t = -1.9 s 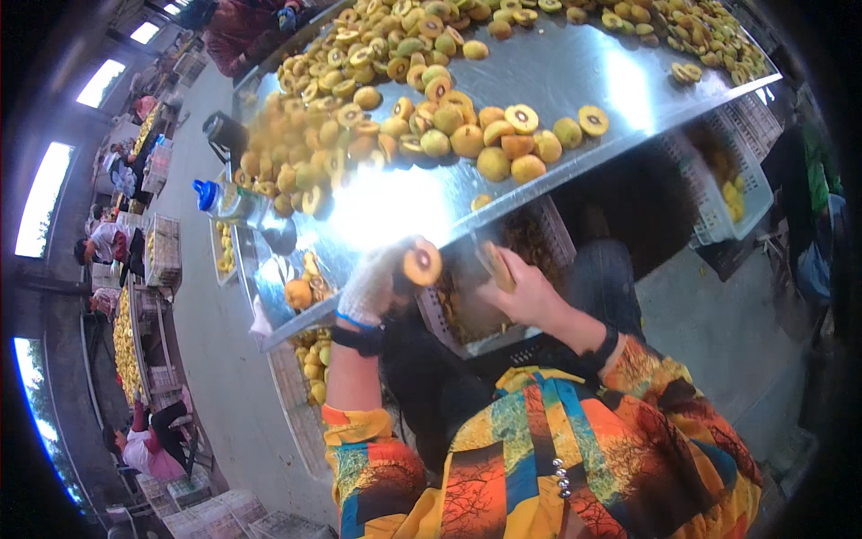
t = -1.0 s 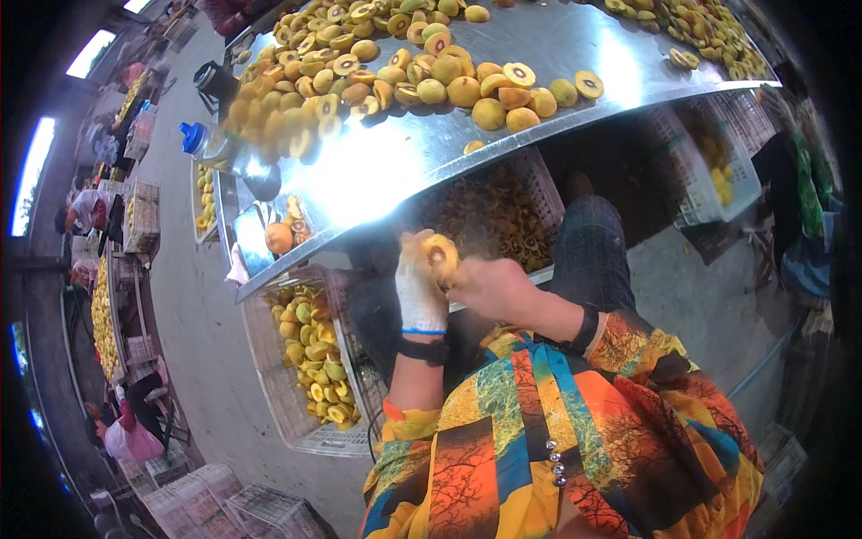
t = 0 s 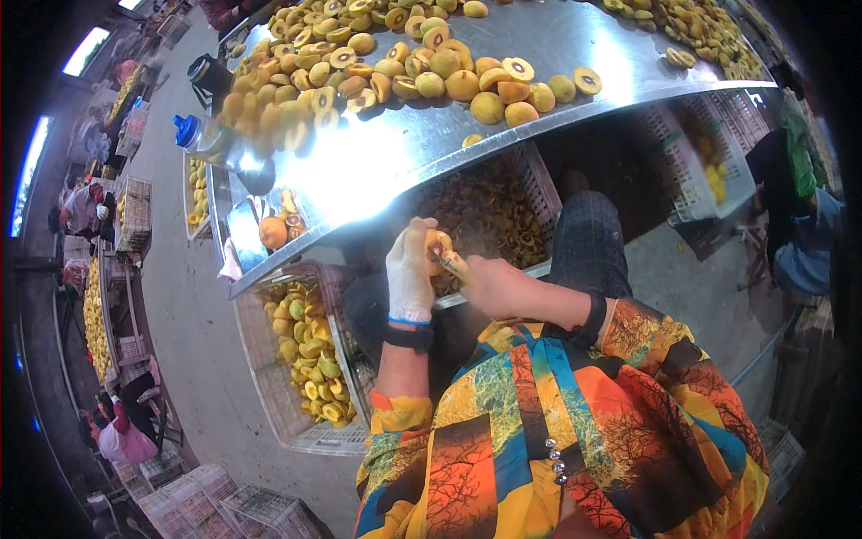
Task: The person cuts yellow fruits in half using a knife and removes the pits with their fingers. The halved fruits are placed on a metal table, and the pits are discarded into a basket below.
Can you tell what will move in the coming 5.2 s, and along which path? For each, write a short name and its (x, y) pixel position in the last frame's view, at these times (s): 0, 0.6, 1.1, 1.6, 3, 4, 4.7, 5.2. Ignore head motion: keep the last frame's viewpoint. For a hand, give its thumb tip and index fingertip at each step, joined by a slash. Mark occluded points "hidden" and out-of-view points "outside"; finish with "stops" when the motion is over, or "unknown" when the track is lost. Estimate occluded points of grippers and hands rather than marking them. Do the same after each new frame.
wooden-handled pitting knife: (454, 263) (458, 261) (466, 260) (466, 247) (512, 175) (520, 167) (473, 223) (478, 224)
yellow peach half: (436, 249) (451, 238) (450, 225) (275, 311) hidden hidden hidden hidden
yellow peach half: (513, 90) (513, 90) (513, 90) (513, 90) (477, 193) (480, 202) (457, 204) (460, 204)
left hand: (415, 220)/(435, 226) (432, 205)/(449, 216) (426, 191)/(450, 201) (263, 297)/(265, 290) (431, 168)/(469, 164) (413, 177)/(459, 163) (420, 179)/(451, 178) (420, 176)/(456, 180)
right hand: (464, 294)/(475, 279) (458, 295)/(463, 290) (467, 295)/(465, 288) (470, 283)/(475, 270) (493, 189)/(496, 168) (500, 199)/(495, 180) (485, 251)/(497, 241) (494, 254)/(501, 247)

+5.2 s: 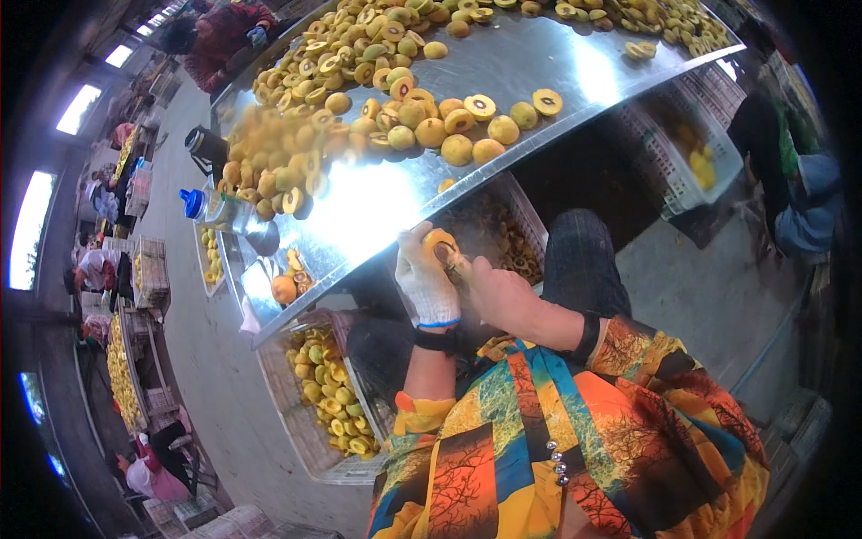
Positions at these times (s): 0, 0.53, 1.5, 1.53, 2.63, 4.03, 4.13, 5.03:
wooden-handled pitting knife: (458, 264) (455, 277) (465, 249) (473, 245) (536, 84) (445, 284) (445, 284) (439, 292)
yellow peach half: (439, 248) (441, 254) (403, 252) (393, 256) hidden hidden hidden hidden
yellow peach half: (547, 101) (547, 101) (547, 101) (547, 101) (529, 106) (422, 284) (420, 285) (415, 270)
left hand: (395, 233)/(431, 228) (415, 226)/(436, 228) (380, 235)/(397, 231) (373, 239)/(385, 234) (326, 306)/(318, 294) (387, 235)/(431, 263) (394, 236)/(430, 264) (399, 252)/(414, 252)
right hand: (476, 289)/(482, 281) (462, 308)/(465, 303) (476, 286)/(468, 284) (484, 280)/(473, 279) (528, 102)/(533, 93) (477, 305)/(477, 290) (474, 305)/(474, 289) (452, 317)/(453, 313)

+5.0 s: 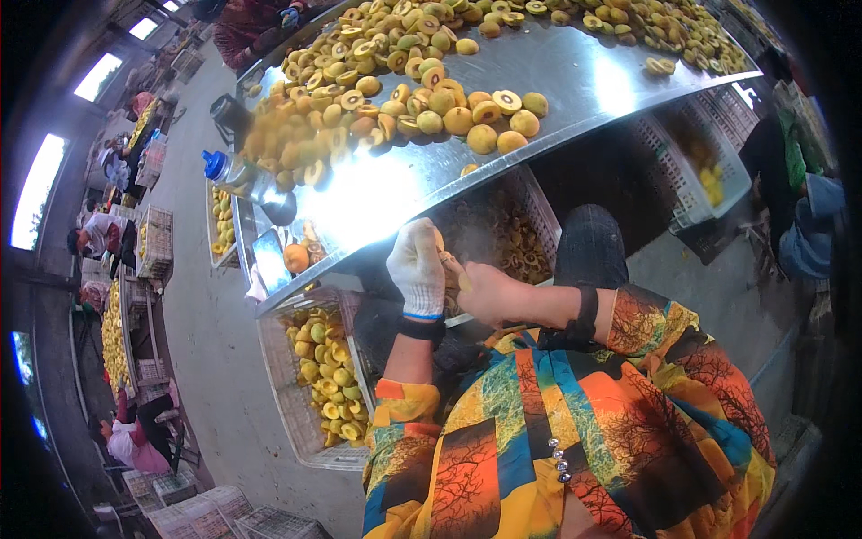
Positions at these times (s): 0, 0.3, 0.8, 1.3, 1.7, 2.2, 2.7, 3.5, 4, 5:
wooden-handled pitting knife: (455, 269) (456, 269) (458, 221) (449, 229) (450, 249) (455, 271) (453, 274) (445, 257) (464, 257) (491, 102)
yellow peach half: (435, 243) (432, 258) (432, 230) (418, 240) (427, 241) (441, 248) (442, 246) (433, 223) (306, 315) hidden
left hand: (422, 223)/(435, 227) (423, 205)/(444, 241) (396, 219)/(420, 209) (389, 235)/(412, 222) (396, 234)/(415, 225) (419, 226)/(438, 232) (413, 222)/(432, 230) (394, 196)/(419, 206) (277, 308)/(288, 301) (407, 223)/(407, 219)
right hand: (467, 294)/(467, 292) (473, 294)/(477, 286) (440, 239)/(444, 232) (458, 253)/(473, 238) (460, 275)/(474, 259) (469, 293)/(474, 281) (458, 302)/(459, 300) (452, 292)/(450, 286) (472, 280)/(480, 266) (484, 119)/(489, 131)

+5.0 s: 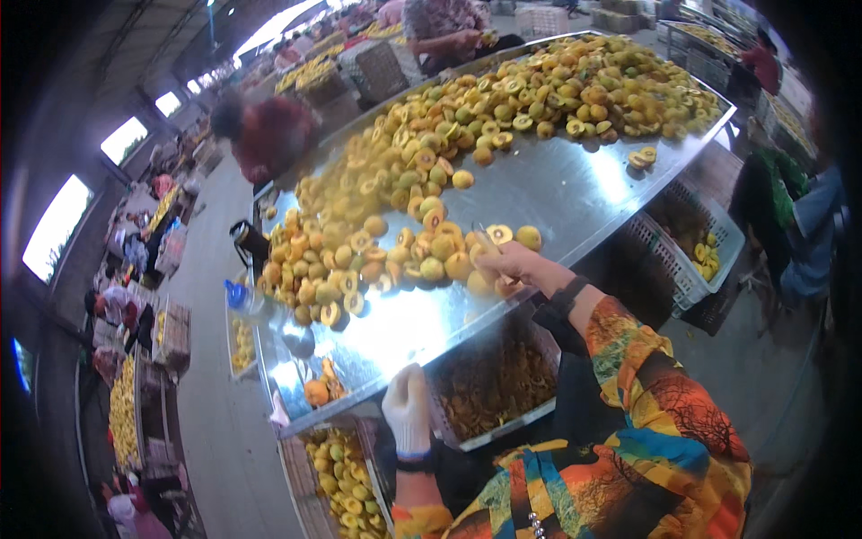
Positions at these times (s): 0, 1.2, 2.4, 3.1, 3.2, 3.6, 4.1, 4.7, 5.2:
wooden-handled pitting knife: (486, 245) (464, 391) (461, 413) (463, 409) (463, 409) (459, 407) (474, 304) (481, 280) (474, 343)
yellow peach half: (509, 267) (439, 393) (443, 400) (451, 392) (451, 392) (383, 405) hidden hidden hidden
yellow peach half: (508, 287) (508, 287) (508, 287) (508, 287) (508, 287) (508, 287) (494, 285) (481, 283) (457, 385)
left hand: (416, 374)/(416, 369) (422, 377)/(435, 371) (424, 372)/(443, 378) (437, 364)/(454, 371) (437, 364)/(453, 370) (358, 392)/(379, 385) (312, 496)/(311, 493) (332, 454)/(334, 448) (412, 371)/(462, 345)
right hand: (481, 263)/(486, 273) (471, 411)/(486, 402) (474, 431)/(475, 414) (470, 435)/(467, 428) (470, 436)/(467, 430) (471, 426)/(476, 413) (498, 304)/(499, 294) (502, 292)/(501, 276) (473, 386)/(452, 359)

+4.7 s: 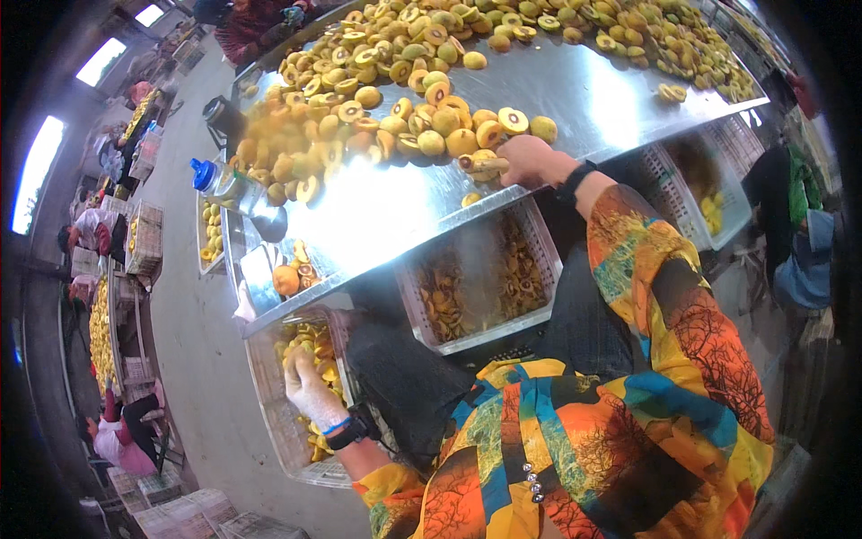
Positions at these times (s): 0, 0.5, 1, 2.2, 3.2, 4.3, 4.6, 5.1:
wooden-handled pitting knife: (485, 164) (485, 224) (462, 271) (449, 297) (450, 317) (441, 312) (434, 316) (459, 168)
yellow peach half: (485, 167) (456, 276) (443, 301) (421, 294) (436, 298) (434, 290) (361, 316) hidden
left hand: (301, 353)/(303, 345) (404, 251)/(465, 227) (403, 286)/(438, 273) (392, 285)/(400, 269) (422, 279)/(427, 272) (409, 260)/(428, 267) (340, 299)/(352, 298) (297, 383)/(298, 382)
right hand: (508, 181)/(508, 165) (478, 276)/(454, 242) (456, 297)/(460, 278) (450, 317)/(470, 306) (459, 336)/(464, 328) (446, 339)/(449, 334) (454, 332)/(457, 319) (470, 187)/(467, 180)

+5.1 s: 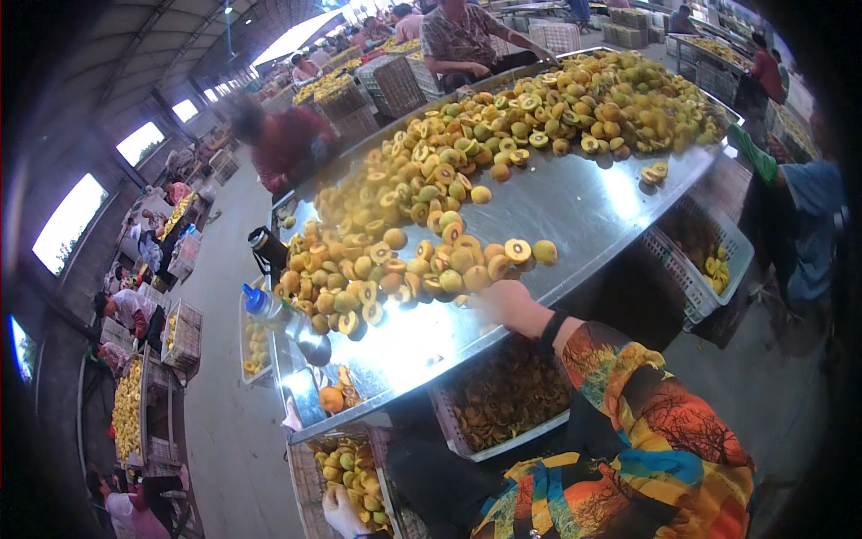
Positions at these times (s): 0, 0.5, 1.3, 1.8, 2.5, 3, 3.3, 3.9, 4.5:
wooden-handled pitting knife: (475, 300) (470, 299) (489, 378) (471, 381) (469, 392) (468, 399) (481, 398) (469, 425) (463, 430)
yellow peach half: hidden hidden (466, 397) (457, 386) (462, 413) (446, 407) (446, 411) (455, 411) (458, 410)
left hand: (339, 486)/(340, 486) (380, 440)/(379, 435) (430, 389)/(461, 384) (428, 397)/(445, 382) (442, 403)/(463, 402) (414, 400)/(437, 394) (416, 403)/(437, 397) (429, 404)/(442, 397) (433, 393)/(448, 399)
right hand: (486, 316)/(483, 310) (468, 318)/(474, 309) (477, 400)/(481, 379) (458, 400)/(462, 401) (475, 413)/(463, 401) (470, 425)/(482, 402) (478, 419)/(489, 403) (474, 444)/(486, 433) (466, 451)/(468, 447)

